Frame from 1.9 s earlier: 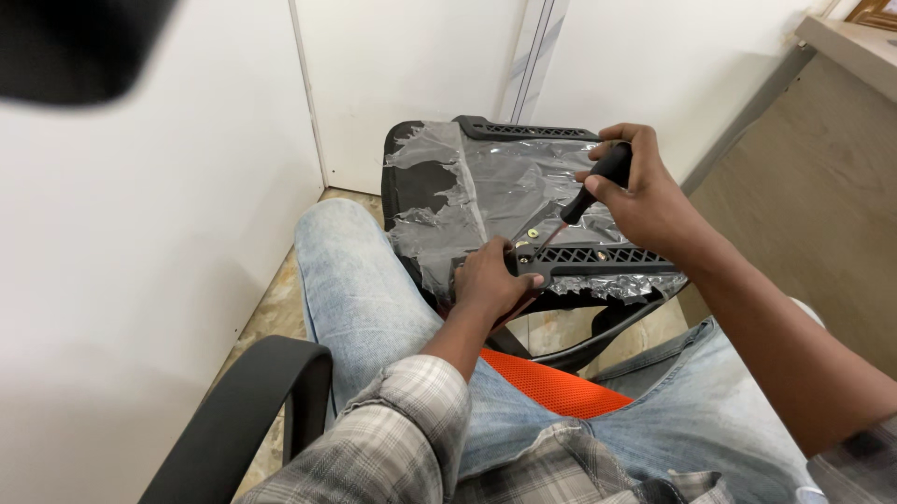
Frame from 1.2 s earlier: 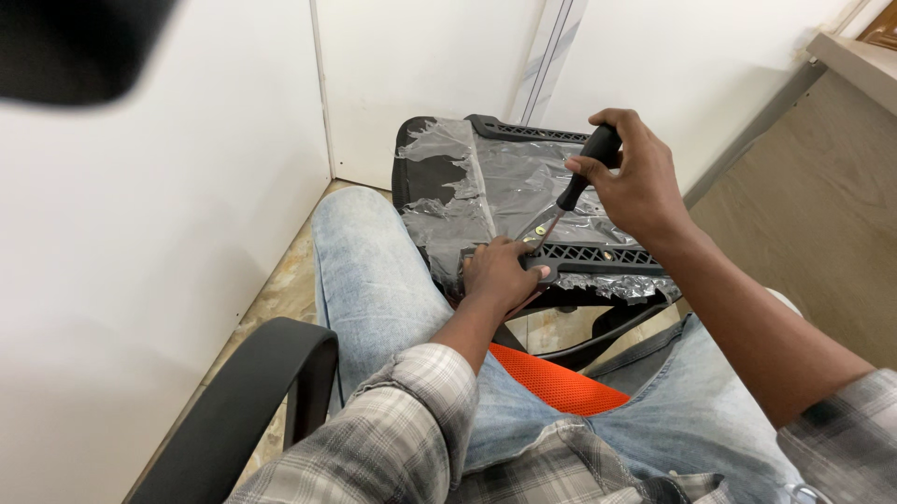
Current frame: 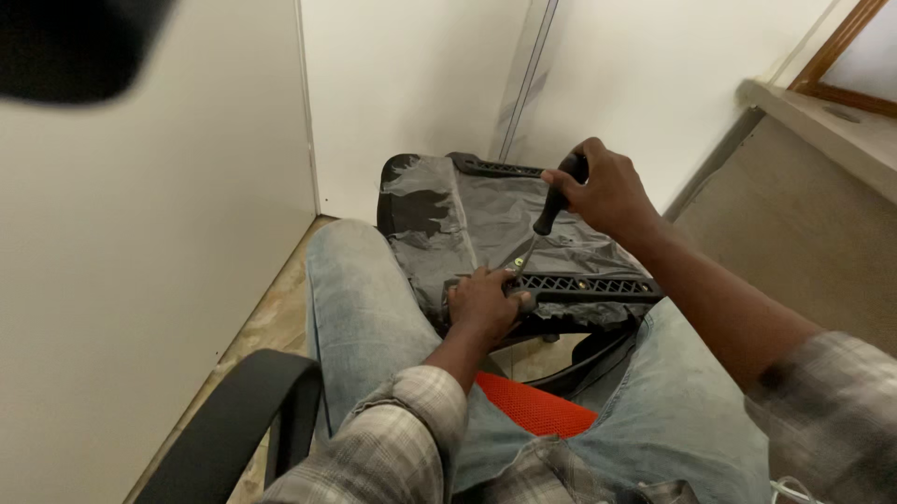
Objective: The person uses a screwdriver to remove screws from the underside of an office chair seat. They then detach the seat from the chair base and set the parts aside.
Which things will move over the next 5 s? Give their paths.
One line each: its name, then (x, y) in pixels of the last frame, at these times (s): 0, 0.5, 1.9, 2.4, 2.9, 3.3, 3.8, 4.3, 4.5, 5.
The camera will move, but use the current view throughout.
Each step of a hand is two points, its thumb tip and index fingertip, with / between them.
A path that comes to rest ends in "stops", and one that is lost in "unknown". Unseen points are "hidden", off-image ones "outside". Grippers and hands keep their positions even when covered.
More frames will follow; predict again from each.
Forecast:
black-handled screwdriver: (549, 214) (531, 220) (535, 226) (530, 216) (550, 227) (537, 234) (536, 228) (537, 227) (533, 234) (532, 215)
left hand: (525, 296)/(509, 274) (518, 283)/(511, 279) (518, 283)/(512, 275) (521, 281)/(511, 275) (523, 281)/(510, 276) (521, 282)/(510, 277) (520, 283)/(513, 276) (520, 281)/(513, 274) (520, 282)/(514, 273) (557, 216)/(539, 207)
right hand: (541, 174)/(569, 166) (552, 190)/(536, 163) (527, 196)/(539, 168) (513, 196)/(533, 165) (541, 193)/(578, 195) (531, 215)/(537, 193) (520, 195)/(541, 178) (526, 199)/(559, 200) (522, 205)/(552, 207) (531, 182)/(559, 200)

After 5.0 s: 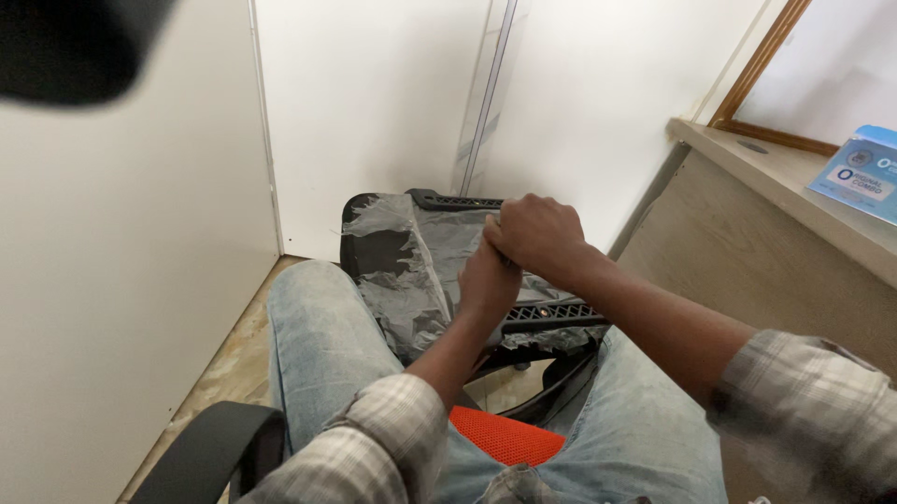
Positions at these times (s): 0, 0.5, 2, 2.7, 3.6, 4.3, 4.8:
black-handled screwdriver: (493, 252) (506, 249) (520, 254) (503, 267) stops
left hand: (517, 252)/(500, 244) (526, 247)/(514, 246) (543, 253)/(526, 250) (507, 305)/(493, 296) (484, 319)/(474, 316) (493, 317)/(480, 308) (487, 313)/(482, 305)
right hand: (490, 223)/(517, 238) (499, 215)/(527, 233) (514, 222)/(541, 227) (495, 237)/(524, 233) (494, 240)/(530, 237) (493, 232)/(528, 232) (492, 236)/(536, 235)

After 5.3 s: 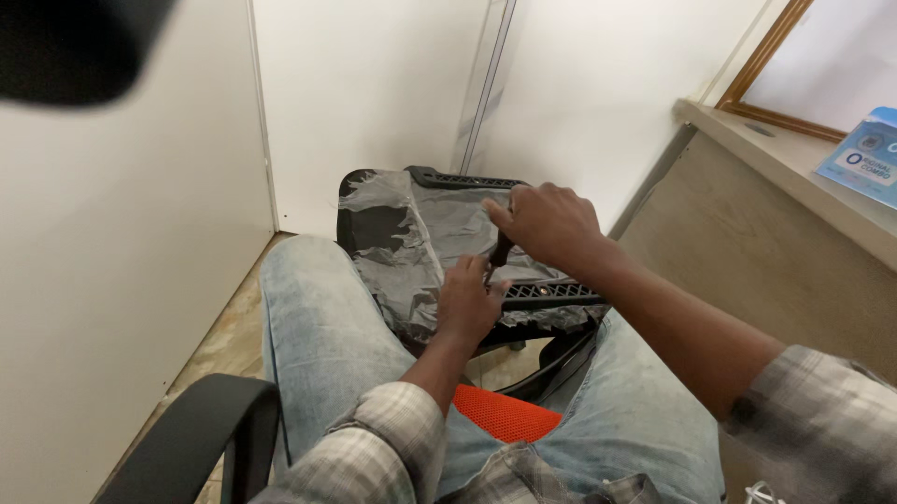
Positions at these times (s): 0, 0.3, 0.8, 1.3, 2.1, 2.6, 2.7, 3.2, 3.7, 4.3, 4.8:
black-handled screwdriver: (499, 252) (497, 226) (506, 243) (496, 255) (501, 246) (490, 247) (494, 244) (498, 240) (484, 237) (510, 231) (514, 238)
left hand: (510, 281)/(490, 265) (514, 240)/(500, 224) (521, 246)/(506, 239) (482, 297)/(474, 289) (480, 297)/(469, 288) (478, 295)/(472, 284) (479, 296)/(471, 284) (481, 295)/(469, 288) (516, 260)/(485, 243) (529, 232)/(517, 232) (534, 239)/(521, 239)
right hand: (483, 210)/(518, 234) (483, 222)/(506, 211) (494, 219)/(533, 220) (492, 243)/(498, 212) (500, 214)/(520, 201) (509, 221)/(499, 208) (505, 213)/(498, 197) (507, 200)/(519, 197) (470, 206)/(507, 205) (501, 193)/(529, 210) (502, 206)/(533, 217)

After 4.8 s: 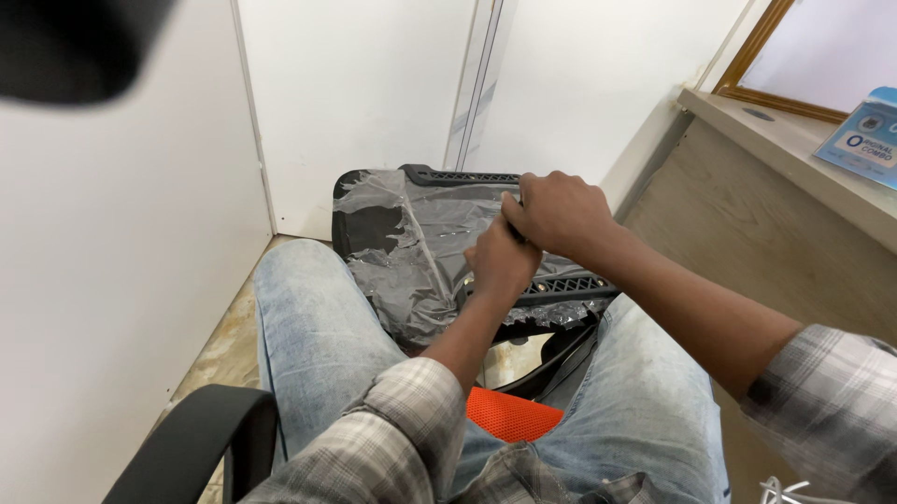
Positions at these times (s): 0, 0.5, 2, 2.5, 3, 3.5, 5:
black-handled screwdriver: (516, 234) (536, 226) (516, 229) (516, 220) (498, 226) (502, 231) (514, 221)
left hand: (536, 235)/(523, 234) (559, 241)/(548, 233) (543, 240)/(526, 223) (537, 232)/(527, 230) (525, 230)/(510, 224) (522, 230)/(509, 220) (536, 228)/(519, 207)
right hand: (503, 201)/(534, 212) (522, 210)/(546, 222) (513, 201)/(537, 214) (502, 196)/(534, 219) (495, 198)/(511, 207) (496, 193)/(522, 206) (544, 221)/(503, 203)

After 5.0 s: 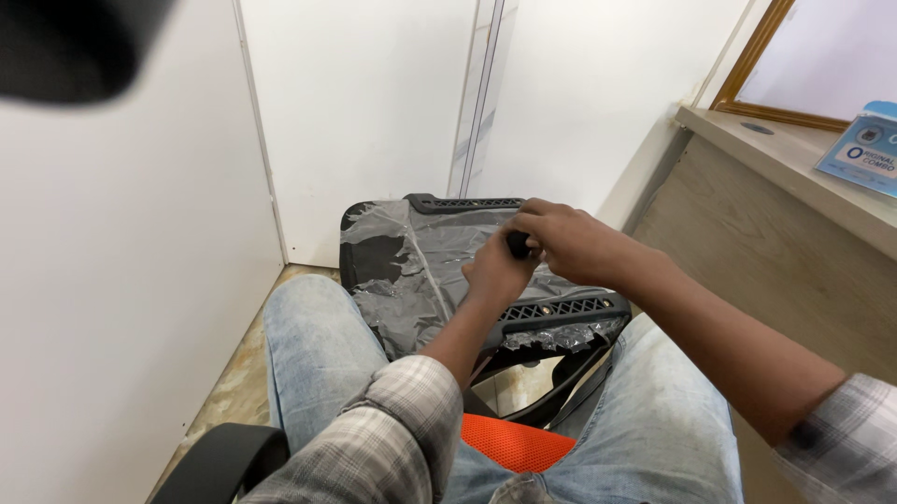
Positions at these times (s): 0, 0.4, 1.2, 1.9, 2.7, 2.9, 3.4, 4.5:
black-handled screwdriver: (517, 248) (516, 252) (509, 243) (528, 249) (522, 262) (510, 262) (529, 259) (520, 278)
left hand: (540, 253)/(522, 233) (535, 266)/(515, 244) (546, 259)/(532, 254) (547, 267)/(539, 262) (548, 270)/(532, 256) (536, 270)/(522, 260) (551, 266)/(530, 252) (545, 290)/(544, 282)
right hand: (546, 247)/(505, 231) (533, 245)/(510, 232) (497, 243)/(527, 242) (502, 244)/(525, 243) (510, 243)/(528, 238) (498, 241)/(534, 238) (511, 232)/(548, 250) (508, 290)/(509, 270)

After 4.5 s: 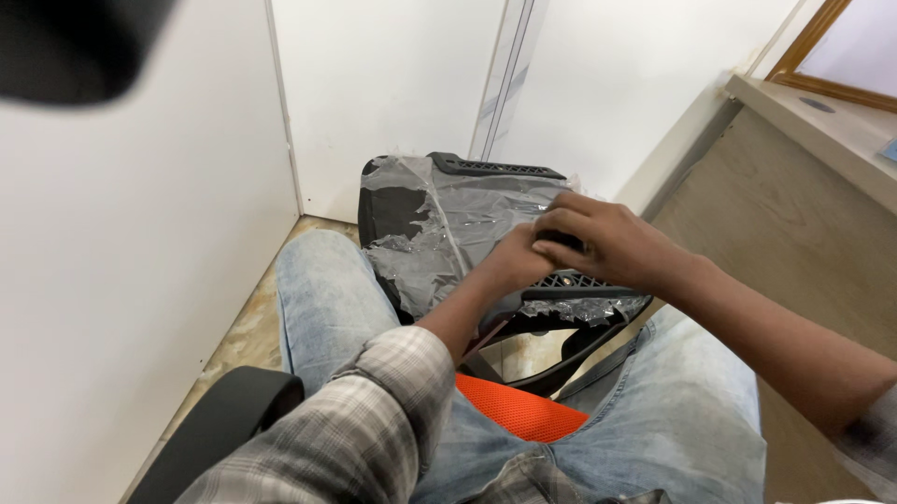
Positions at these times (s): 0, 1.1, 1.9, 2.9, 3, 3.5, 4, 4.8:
black-handled screwdriver: (552, 241) (621, 266) (571, 285) (622, 213) (644, 219) (652, 308) (624, 316) (671, 278)
plastic-wrapped black chair seat with armrests: (498, 234) (484, 231) (511, 238) (521, 251) (519, 252) (522, 251) (510, 248) (508, 247)
left hand: (576, 255)/(575, 248) (527, 332)/(495, 278) (450, 311)/(455, 262) (479, 280)/(407, 254) (471, 281)/(402, 254) (449, 222)/(407, 195) (478, 305)/(415, 310) (417, 251)/(390, 263)
right hand: (541, 251)/(543, 230) (627, 245)/(605, 250) (567, 307)/(575, 314) (613, 236)/(620, 236) (639, 238)/(652, 235) (636, 308)/(643, 327) (608, 315)/(614, 332) (651, 276)/(662, 283)

